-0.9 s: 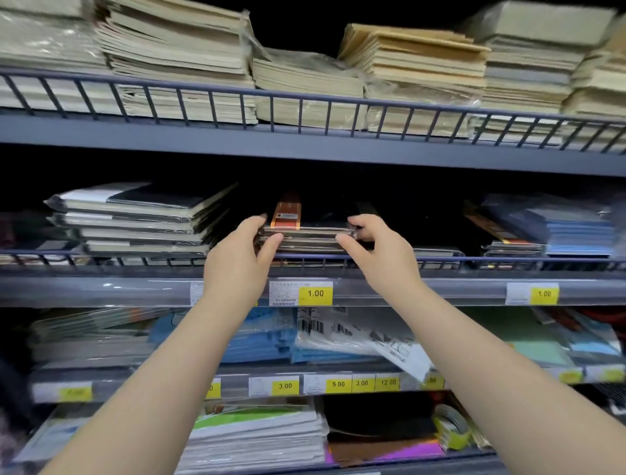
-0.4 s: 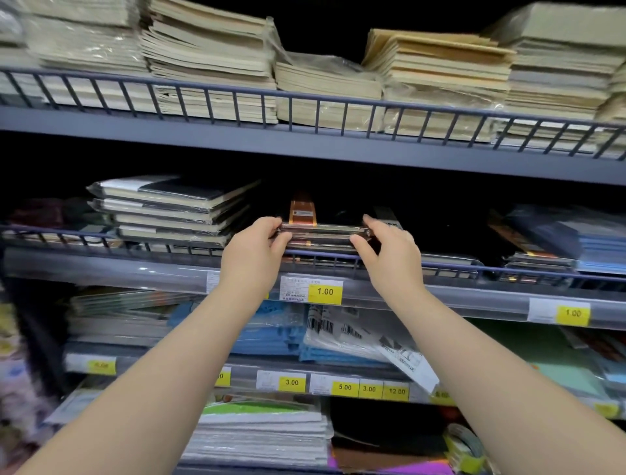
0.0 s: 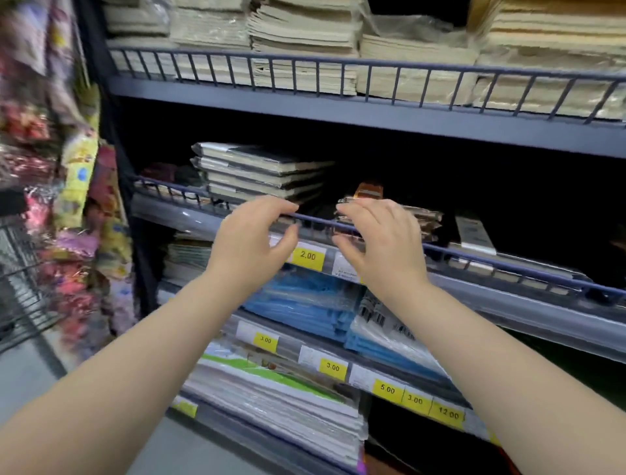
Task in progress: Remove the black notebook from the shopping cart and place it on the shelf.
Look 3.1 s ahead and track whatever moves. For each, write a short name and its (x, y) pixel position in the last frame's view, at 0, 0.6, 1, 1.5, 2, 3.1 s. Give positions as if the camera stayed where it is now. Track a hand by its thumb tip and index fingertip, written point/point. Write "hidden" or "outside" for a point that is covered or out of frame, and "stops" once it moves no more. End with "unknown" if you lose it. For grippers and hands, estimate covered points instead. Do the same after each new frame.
stack of black notebooks with white bands: (262, 173) (262, 173) (255, 172) (270, 176) (272, 177) (274, 182)
left hand: (292, 224)/(293, 206) (217, 176)/(207, 131) (220, 172)/(201, 136) (239, 186)/(225, 179) (235, 172)/(221, 160) (228, 187)/(227, 159)
right hand: (339, 236)/(342, 210) (258, 187)/(283, 155) (265, 186)/(274, 157) (291, 195)/(301, 197) (280, 196)/(313, 184) (296, 193)/(311, 178)

